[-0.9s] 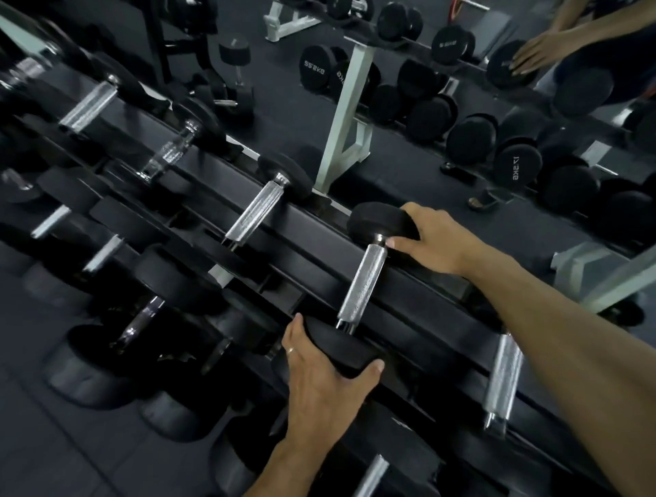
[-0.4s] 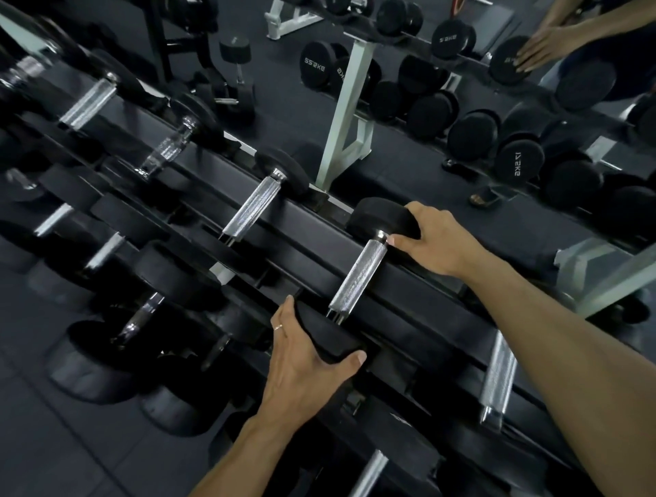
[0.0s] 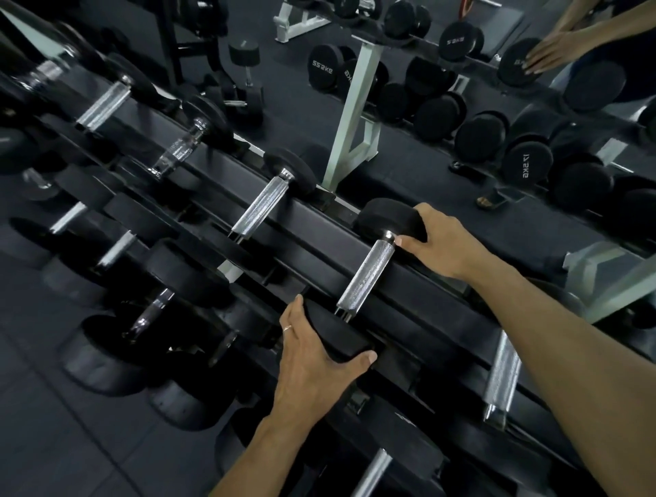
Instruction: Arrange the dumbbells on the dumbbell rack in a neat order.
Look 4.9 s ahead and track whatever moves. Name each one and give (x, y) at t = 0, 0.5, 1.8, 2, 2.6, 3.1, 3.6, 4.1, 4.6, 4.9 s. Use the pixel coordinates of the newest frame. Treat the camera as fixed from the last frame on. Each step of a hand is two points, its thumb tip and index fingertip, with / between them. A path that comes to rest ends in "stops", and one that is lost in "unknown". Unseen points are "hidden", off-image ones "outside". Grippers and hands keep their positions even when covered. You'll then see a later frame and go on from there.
left hand: (377, 352)/(302, 286) (426, 401)/(356, 322) (550, 478)/(434, 386) (548, 479)/(431, 385) (549, 482)/(438, 386) outside/(578, 471) outside outside outside outside
right hand: (396, 238)/(403, 222) (464, 296)/(479, 246) (552, 329)/(556, 305) (547, 325)/(556, 302) (556, 336)/(562, 301) (641, 417)/(635, 354) outside outside outside outside

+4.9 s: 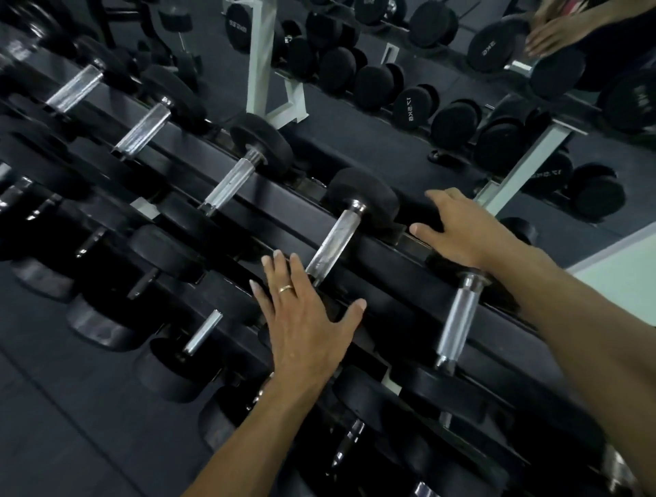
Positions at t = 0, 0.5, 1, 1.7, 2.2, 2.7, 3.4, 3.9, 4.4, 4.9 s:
large black dumbbell with chrome handle: (619, 463) (619, 463) (619, 463) (619, 463) (619, 463) (644, 434) stops
left hand: (365, 296)/(289, 248) (501, 427)/(389, 345) (495, 420)/(400, 345) (490, 419)/(397, 340) outside/(508, 399) outside/(584, 460) outside/(576, 444) outside outside outside
right hand: (411, 224)/(427, 189) (472, 280)/(482, 255) (475, 278)/(488, 259) (483, 282)/(498, 261) (587, 328)/(591, 279) outside outside outside outside outside

